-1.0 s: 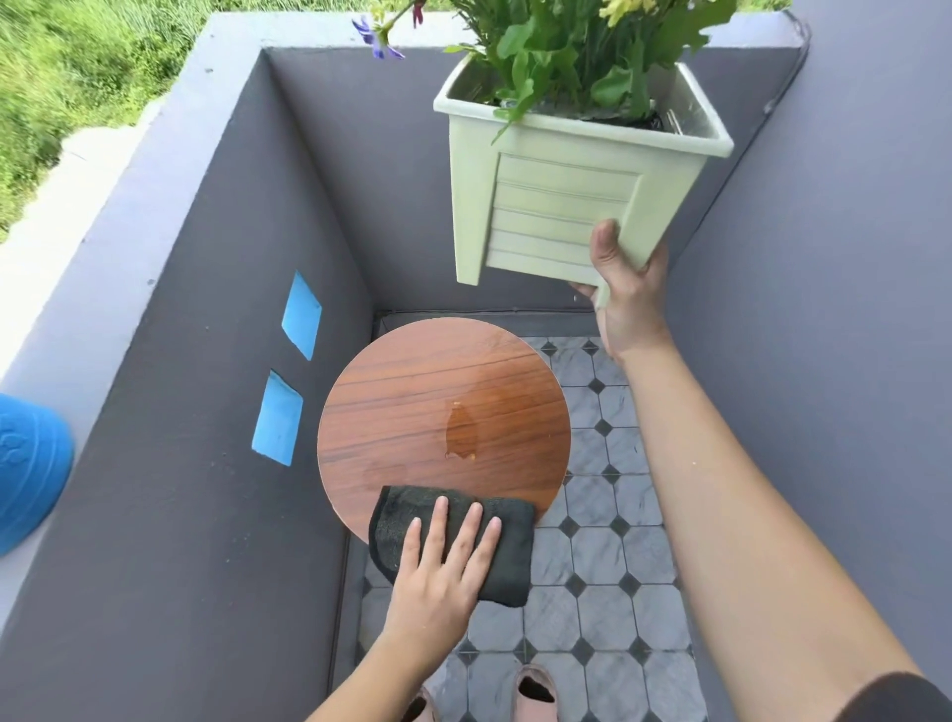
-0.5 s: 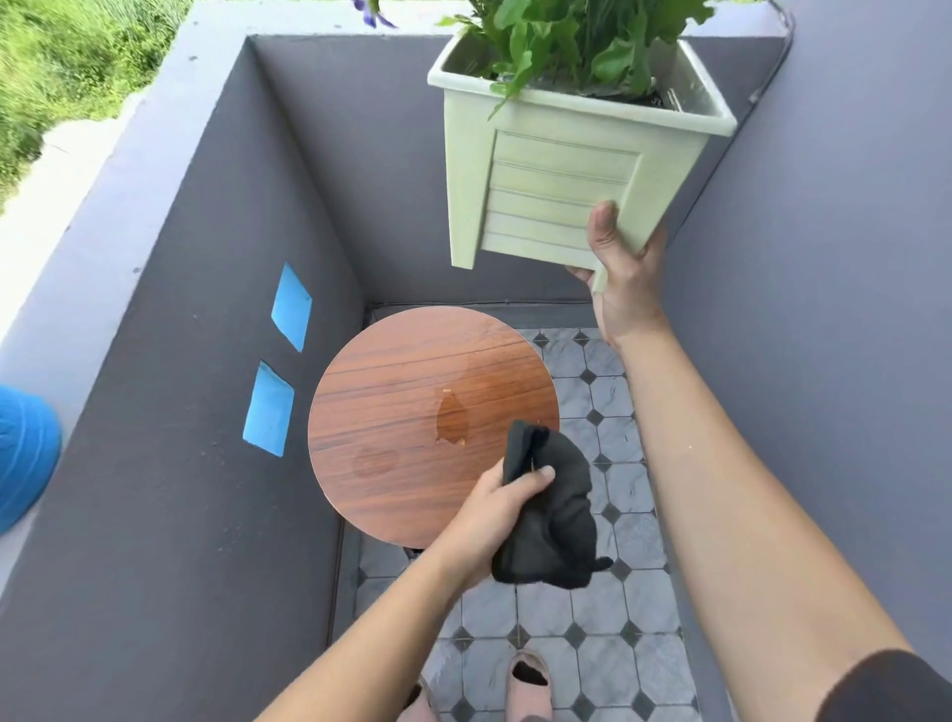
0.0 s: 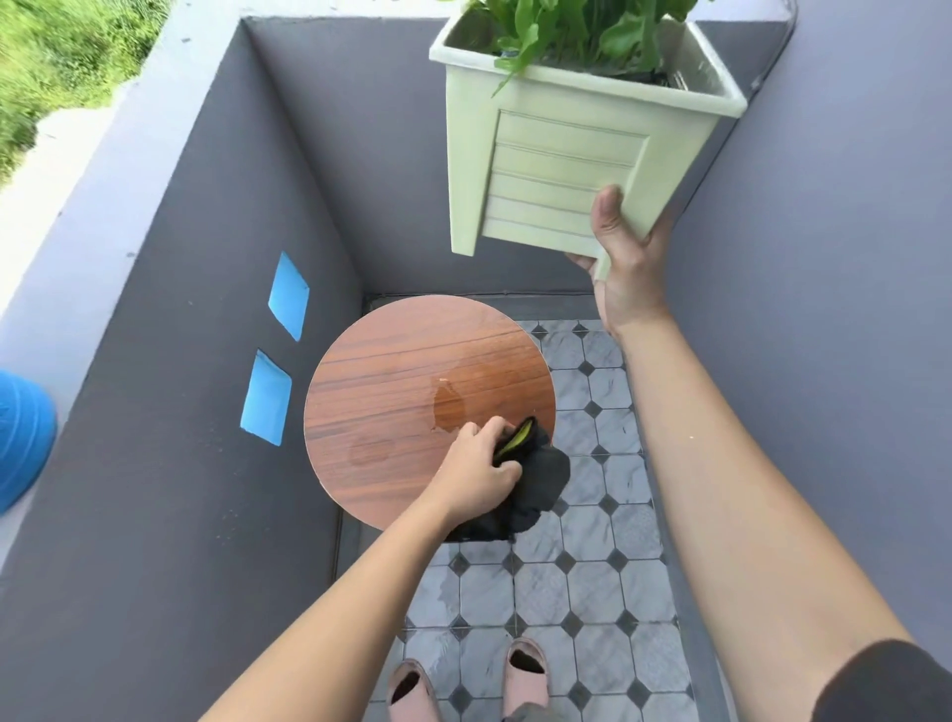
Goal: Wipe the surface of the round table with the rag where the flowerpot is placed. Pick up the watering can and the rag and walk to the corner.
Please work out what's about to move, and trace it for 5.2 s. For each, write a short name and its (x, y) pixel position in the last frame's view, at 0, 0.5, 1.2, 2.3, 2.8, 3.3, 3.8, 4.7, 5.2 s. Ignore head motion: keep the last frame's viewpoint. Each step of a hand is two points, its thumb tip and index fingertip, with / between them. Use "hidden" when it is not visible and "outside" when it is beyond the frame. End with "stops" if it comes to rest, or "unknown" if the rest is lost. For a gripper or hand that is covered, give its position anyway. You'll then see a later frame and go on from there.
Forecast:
cream flowerpot with colorful flowers: (577, 127) (581, 135) (600, 146) (474, 296) (450, 359) (451, 368) (459, 386) (471, 372) (471, 372)
dark gray and yellow rag: (521, 482) (497, 465) (474, 418) (329, 485) (295, 433) (328, 402) (337, 400) (325, 435) (153, 628)
left hand: (509, 461)/(513, 436) (529, 489)/(524, 460) (486, 398)/(472, 357) (304, 454)/(294, 454) (300, 411)/(277, 397) (334, 399)/(299, 369) (357, 399)/(324, 366) (335, 408)/(302, 374) (123, 587)/(111, 583)
right hand: (600, 179)/(610, 163) (598, 184)/(611, 173) (621, 194)/(634, 175) (490, 347)/(502, 316) (460, 412)/(479, 365) (477, 414)/(484, 376) (488, 432)/(506, 415) (488, 473)/(516, 451) (193, 533)/(176, 533)

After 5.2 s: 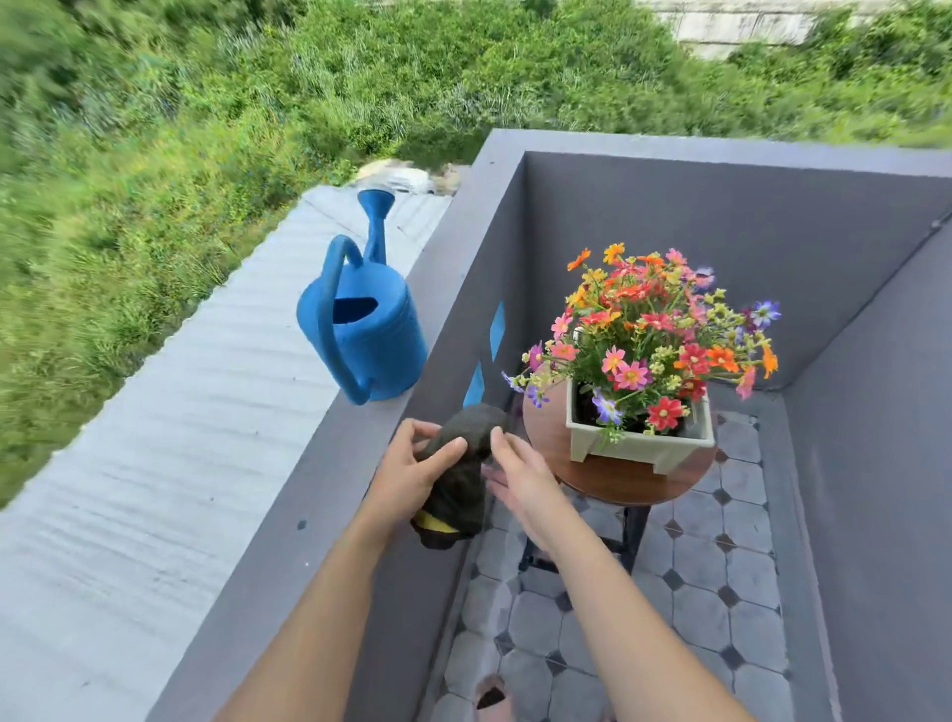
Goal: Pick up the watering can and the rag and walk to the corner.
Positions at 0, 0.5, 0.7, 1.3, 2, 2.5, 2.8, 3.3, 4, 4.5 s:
dark gray and yellow rag: (460, 476) (444, 468) (421, 494) (297, 327) (339, 325) (353, 330) (378, 227) outside (829, 593) (709, 597)
blue watering can: (364, 327) (364, 327) (364, 327) (364, 327) (364, 327) (386, 345) (420, 257) outside (788, 551) (693, 572)
left hand: (462, 443)/(448, 444) (423, 433)/(438, 430) (423, 442)/(430, 438) (261, 237)/(278, 264) (333, 241)/(323, 291) (343, 261)/(334, 290) (391, 118)/(385, 171) outside (829, 547)/(823, 565) (714, 569)/(708, 573)
right hand: (486, 433)/(473, 433) (433, 428)/(426, 407) (442, 434)/(424, 407) (339, 245)/(344, 231) (360, 264)/(370, 240) (376, 274)/(388, 259) (438, 143)/(447, 133) outside (842, 559)/(834, 533) (727, 574)/(726, 556)

